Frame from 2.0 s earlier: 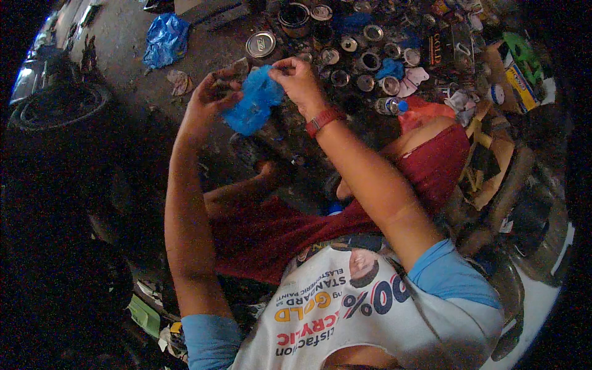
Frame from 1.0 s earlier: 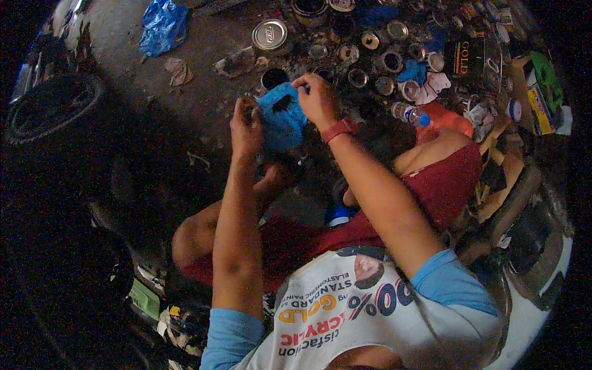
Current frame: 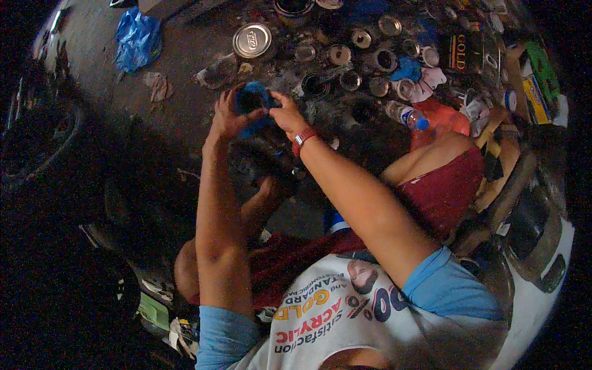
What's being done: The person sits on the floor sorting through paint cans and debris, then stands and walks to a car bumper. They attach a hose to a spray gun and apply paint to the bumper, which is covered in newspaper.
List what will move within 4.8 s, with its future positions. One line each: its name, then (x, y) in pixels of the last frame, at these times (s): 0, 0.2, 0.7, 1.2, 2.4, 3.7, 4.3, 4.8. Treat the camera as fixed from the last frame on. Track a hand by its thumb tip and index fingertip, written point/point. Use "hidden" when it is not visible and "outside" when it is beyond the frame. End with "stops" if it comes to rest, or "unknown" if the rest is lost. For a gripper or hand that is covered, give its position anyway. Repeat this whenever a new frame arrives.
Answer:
blue straining cloth: (253, 102) (255, 101) (270, 95) (271, 85) (263, 86) (265, 87) (268, 91) (267, 83)
small open can of dark paint: (313, 85) (313, 85) (314, 77) (290, 67) (285, 72) (284, 71) (288, 75) (317, 57)
left hand: (255, 111)/(242, 83) (261, 116)/(243, 87) (276, 114)/(266, 81) (291, 105)/(278, 72) (300, 93)/(286, 66) (300, 94)/(286, 66) (302, 94)/(289, 70) (296, 96)/(283, 67)
right hand: (268, 112)/(269, 92) (273, 117)/(273, 99) (317, 99)/(323, 64) (315, 86)/(297, 52) (300, 73)/(286, 60) (286, 65)/(285, 59) (298, 75)/(283, 64) (316, 74)/(311, 40)

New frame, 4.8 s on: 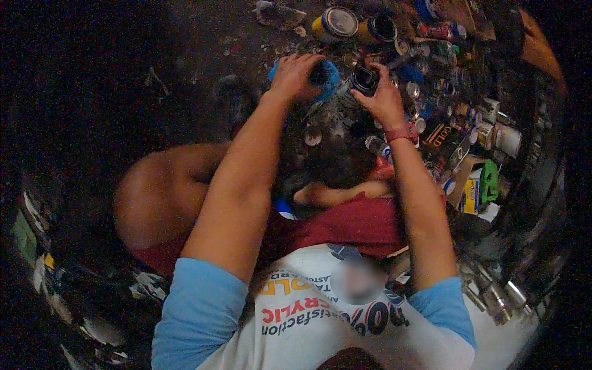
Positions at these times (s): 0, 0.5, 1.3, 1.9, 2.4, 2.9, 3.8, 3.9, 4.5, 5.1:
blue straining cloth: (319, 79) (337, 88) (330, 89) (325, 103) (376, 119) (396, 123) (396, 123) (396, 123) (396, 123) hidden
metal spray gun with paint cup: hidden hidden hidden (278, 68) (271, 71) (288, 82) (306, 71) (299, 67) (309, 67) outside
small open can of dark paint: (364, 80) (351, 78) (351, 79) (351, 79) hidden hidden hidden hidden hidden hidden
round silver paint cup lid: hidden hidden hidden hidden hidden (365, 122) (329, 154) (339, 155) (461, 105) hidden
left hand: (315, 91)/(323, 57) (309, 93)/(319, 60) (306, 93)/(314, 59) (272, 85)/(258, 72) (267, 85)/(268, 86) (283, 111)/(278, 113) (311, 93)/(293, 92) (304, 86)/(286, 88) (295, 89)/(276, 99) outside
right hand: (353, 92)/(372, 63) (337, 83)/(368, 68) (312, 79)/(317, 78) (319, 82)/(325, 80) (365, 91)/(374, 88) (356, 113)/(372, 115) (318, 163)/(339, 146) (324, 162)/(349, 144) (426, 135)/(488, 86) unknown

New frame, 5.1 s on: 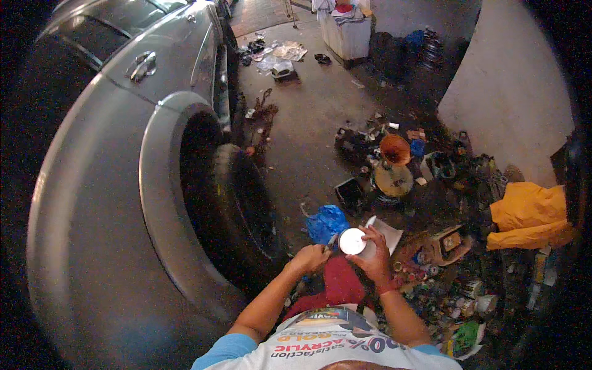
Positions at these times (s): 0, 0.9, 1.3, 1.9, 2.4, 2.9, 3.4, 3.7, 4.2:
metal spray gun with paint cup: (335, 243) (266, 87) (281, 47) (277, 20) (271, 5) outside outside outside outside
round silver paint cup lid: (352, 241) (273, 67) (288, 32) (282, 7) outside outside outside outside outside
left hand: (331, 252)/(324, 253) (267, 89)/(262, 98) (280, 48)/(275, 54) (278, 19)/(275, 23) (271, 5)/(269, 8) outside/(262, 1) outside outside outside
right hand: (348, 256)/(364, 238) (277, 69)/(267, 67) (289, 36)/(284, 30) (283, 8)/(279, 7) outside outside (278, 3)/(281, 4) (283, 2)/(288, 4) outside

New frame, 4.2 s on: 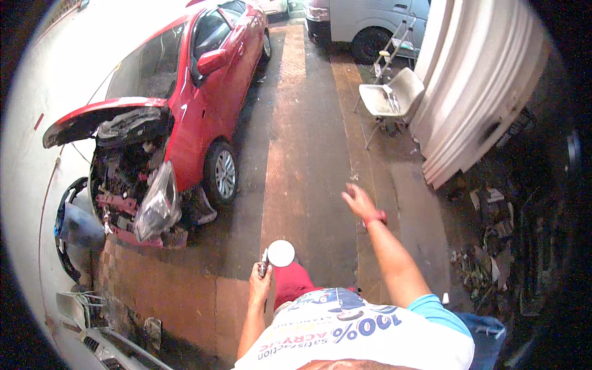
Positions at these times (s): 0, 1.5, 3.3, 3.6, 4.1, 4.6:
metal spray gun with paint cup: (267, 262) (261, 51) (268, 7) (271, 6) outside outside
round silver paint cup lid: (280, 253) (268, 50) (272, 7) (274, 6) outside outside
left hand: (272, 267)/(266, 268) (262, 50)/(259, 54) (269, 7)/(267, 8) (271, 6)/(270, 7) outside outside
right hand: (343, 195)/(348, 185) (300, 56)/(303, 56) (290, 17)/(292, 18) (289, 0)/(290, 1) (298, 17)/(299, 19) outside

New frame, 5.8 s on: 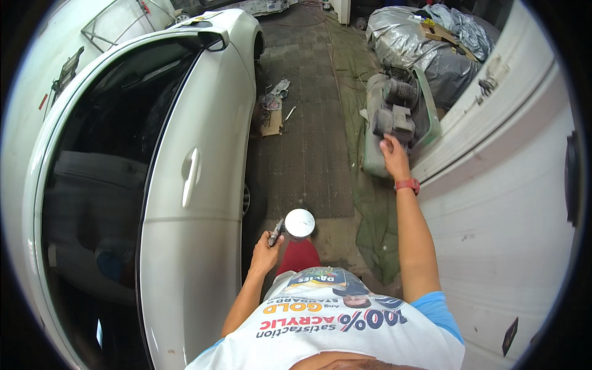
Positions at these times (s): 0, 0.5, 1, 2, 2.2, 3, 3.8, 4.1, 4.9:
metal spray gun with paint cup: (279, 231) (291, 98) (296, 48) (274, 15) (270, 11) (250, 14) (264, 18) (261, 15) (250, 18)
round silver paint cup lid: (300, 222) (307, 91) (307, 44) (279, 13) (275, 9) (254, 12) (265, 11) (263, 10) (250, 19)
red air hose: hidden hidden hidden (263, 47) (263, 47) (263, 47) (264, 47) (257, 29) outside
left hand: (282, 238)/(274, 241) (289, 99)/(283, 106) (297, 48)/(294, 54) (275, 14)/(273, 17) (271, 9)/(270, 12) (250, 13)/(249, 14) (264, 15)/(262, 17) (261, 14)/(259, 16) (251, 17)/(251, 19)
right hand: (382, 144)/(385, 136) (377, 202)/(381, 205) (360, 79)/(363, 82) (336, 38)/(341, 41) (314, 10)/(317, 12) (271, 19)/(274, 21) (255, 44)/(260, 45) (250, 28)/(250, 30) outside

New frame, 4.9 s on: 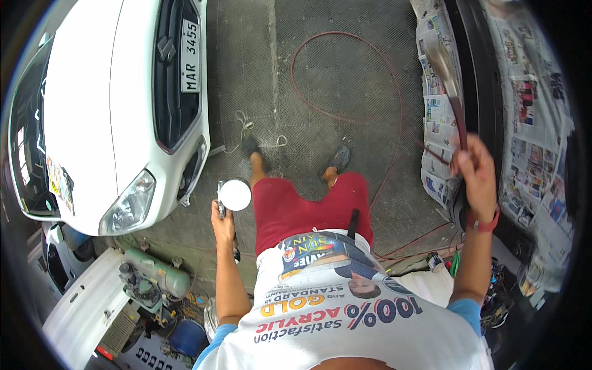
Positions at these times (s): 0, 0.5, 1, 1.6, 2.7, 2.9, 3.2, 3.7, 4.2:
metal spray gun with paint cup: (223, 203) (202, 181) (161, 176) (256, 307) outside outside (355, 368) (316, 361) (313, 363)
round silver paint cup lid: (235, 195) (222, 169) (115, 139) (251, 337) outside outside outside outside outside
red air hose: (460, 125) (308, 254) (250, 288) (268, 331) (283, 345) (292, 344) (276, 369) (264, 336) (261, 350)
left hand: (230, 205)/(224, 202) (209, 183)/(210, 184) (160, 185)/(182, 176) (262, 322)/(281, 297) outside outside/(362, 369) outside/(357, 363) (321, 363)/(313, 354) (296, 331)/(286, 328)
right hand: (459, 154)/(451, 142) (298, 258)/(311, 245) (241, 293)/(251, 283) (262, 333)/(274, 328) (287, 352)/(275, 345) (290, 352)/(293, 342) (306, 366)/(328, 364) (313, 362)/(326, 358) (306, 369)/(322, 359)

